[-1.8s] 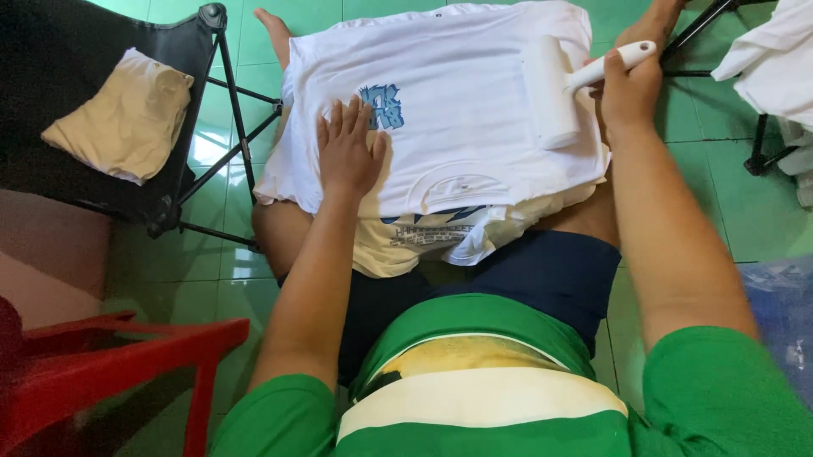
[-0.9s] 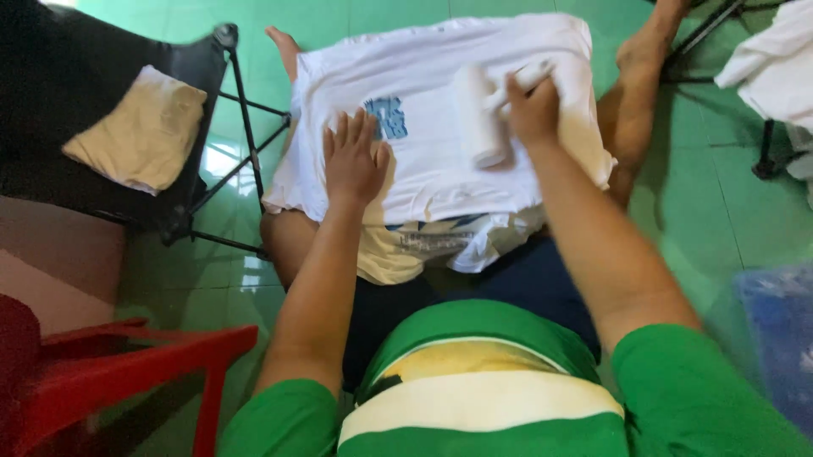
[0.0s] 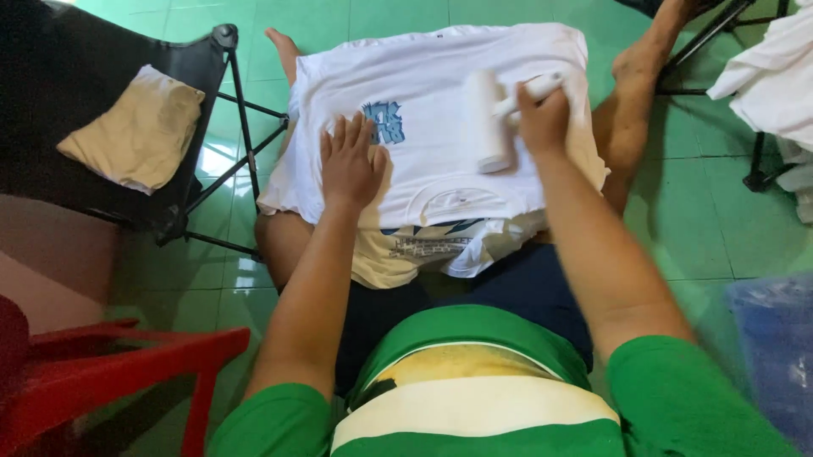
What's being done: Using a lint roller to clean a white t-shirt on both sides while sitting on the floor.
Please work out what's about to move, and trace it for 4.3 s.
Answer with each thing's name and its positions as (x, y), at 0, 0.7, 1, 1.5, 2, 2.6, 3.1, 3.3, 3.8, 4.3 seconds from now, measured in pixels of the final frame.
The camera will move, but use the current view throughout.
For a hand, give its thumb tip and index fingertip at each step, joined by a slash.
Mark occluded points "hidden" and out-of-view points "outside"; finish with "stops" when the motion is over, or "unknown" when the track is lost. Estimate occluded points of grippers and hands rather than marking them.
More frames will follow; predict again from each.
white lint roller: (494, 117) (488, 67) (544, 55) (519, 101) (591, 135) (541, 154) (615, 142) (542, 117) (537, 126) (545, 112)
right hand: (522, 85)/(529, 92) (526, 43)/(527, 51) (578, 17)/(590, 22) (564, 72)/(586, 75) (633, 106)/(635, 110) (587, 126)/(591, 133) (673, 118)/(675, 122) (602, 98)/(604, 104) (577, 97)/(599, 93) (562, 84)/(580, 84)

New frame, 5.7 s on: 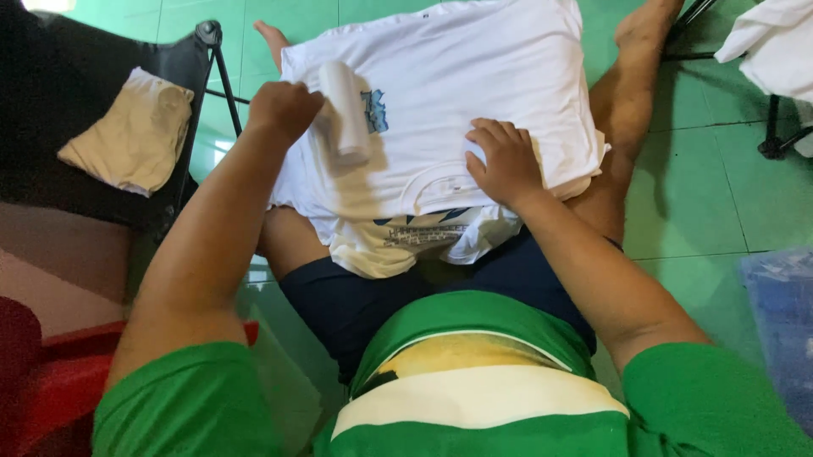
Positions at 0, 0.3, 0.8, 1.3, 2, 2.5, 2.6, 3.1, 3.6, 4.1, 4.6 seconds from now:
white lint roller: (339, 110) (307, 115) (288, 127) (296, 117) (345, 117) (341, 85) (355, 68) (287, 65) (373, 76) (346, 125) (276, 153)
left hand: (286, 119)/(301, 112) (256, 117)/(262, 116) (265, 128)/(251, 111) (272, 111)/(272, 109) (316, 109)/(313, 113) (312, 77)/(315, 82) (325, 60)/(328, 63) (247, 44)/(263, 55) (335, 62)/(322, 59) (311, 117)/(310, 121) (244, 144)/(243, 148)

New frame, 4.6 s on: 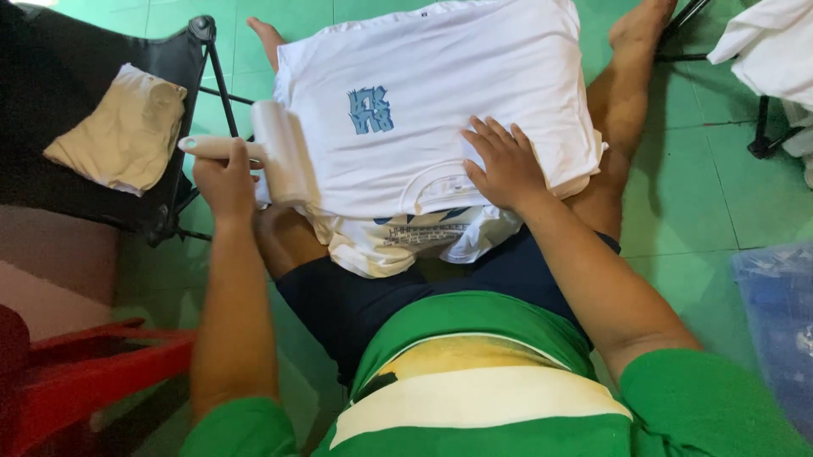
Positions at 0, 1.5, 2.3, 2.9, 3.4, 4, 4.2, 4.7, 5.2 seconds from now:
white lint roller: (272, 152) (334, 101) (293, 113) (382, 102) (285, 119) (393, 102) (370, 106) (289, 112) (390, 102)
left hand: (239, 144)/(239, 147) (306, 84)/(310, 96) (266, 99)/(262, 106) (358, 85)/(353, 94) (262, 104)/(257, 111) (364, 87)/(360, 96) (344, 92)/(341, 101) (266, 95)/(260, 99) (360, 86)/(358, 95)

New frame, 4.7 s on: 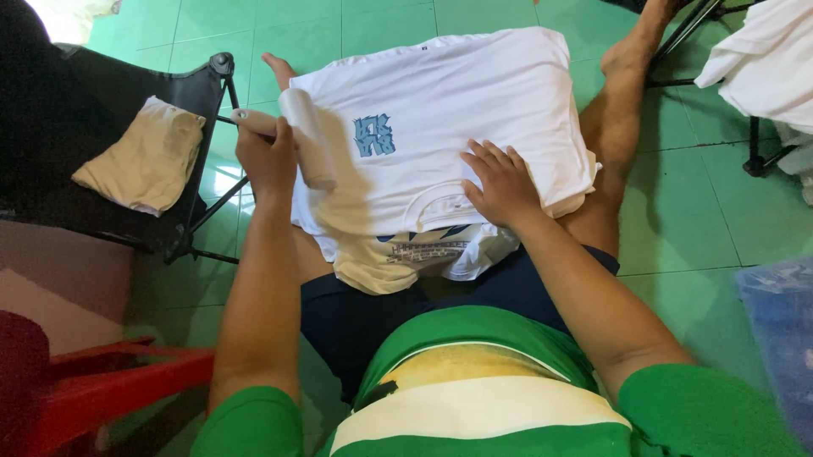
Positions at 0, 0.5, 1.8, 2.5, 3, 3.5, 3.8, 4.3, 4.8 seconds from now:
white lint roller: (300, 137) (394, 128) (358, 138) (379, 125) (319, 145) (371, 131) (364, 140) (308, 136) (366, 130)
left hand: (279, 123)/(273, 126) (366, 113)/(364, 121) (329, 124)/(325, 130) (354, 113)/(354, 122) (291, 128)/(286, 132) (337, 122)/(337, 125) (342, 124)/(335, 131) (289, 120)/(285, 129) (344, 112)/(343, 127)

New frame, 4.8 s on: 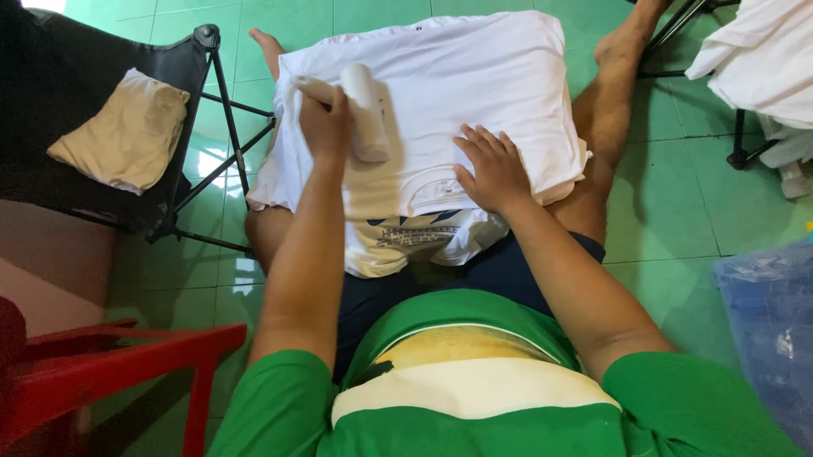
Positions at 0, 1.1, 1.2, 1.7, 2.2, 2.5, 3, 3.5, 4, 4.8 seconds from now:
white lint roller: (357, 109) (334, 146) (317, 155) (305, 144) (356, 156) (300, 167) (381, 104) (340, 110) (290, 81) (274, 80)
left hand: (335, 89)/(334, 105) (308, 135)/(303, 140) (292, 140)/(282, 145) (272, 136)/(271, 140) (329, 145)/(325, 153) (277, 158)/(272, 165) (352, 91)/(350, 98) (311, 86)/(307, 94) (260, 61)/(265, 69) (245, 57)/(244, 70)

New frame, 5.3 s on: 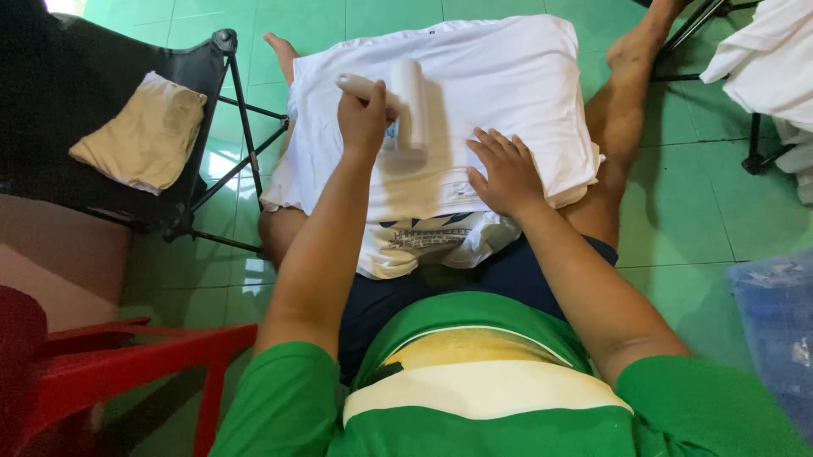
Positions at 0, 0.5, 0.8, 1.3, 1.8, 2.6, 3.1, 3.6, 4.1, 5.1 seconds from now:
white lint roller: (403, 107) (328, 123) (300, 115) (387, 115) (310, 117) (356, 127) (299, 131) (464, 153) (720, 185) hidden
left hand: (376, 84)/(376, 100) (298, 107)/(293, 110) (274, 98)/(268, 104) (360, 97)/(357, 104) (282, 102)/(278, 108) (322, 111)/(322, 118) (269, 122)/(268, 127) (425, 173)/(430, 170) (395, 201)/(390, 179) (336, 74)/(329, 51)
right hand: (468, 169)/(468, 142) (467, 169)/(467, 145) (467, 169)/(467, 145) (469, 168)/(469, 144) (467, 168)/(467, 143) (467, 168)/(467, 144) (467, 168)/(466, 144) (484, 174)/(466, 151) (696, 189)/(722, 192) (541, 49)/(538, 23)

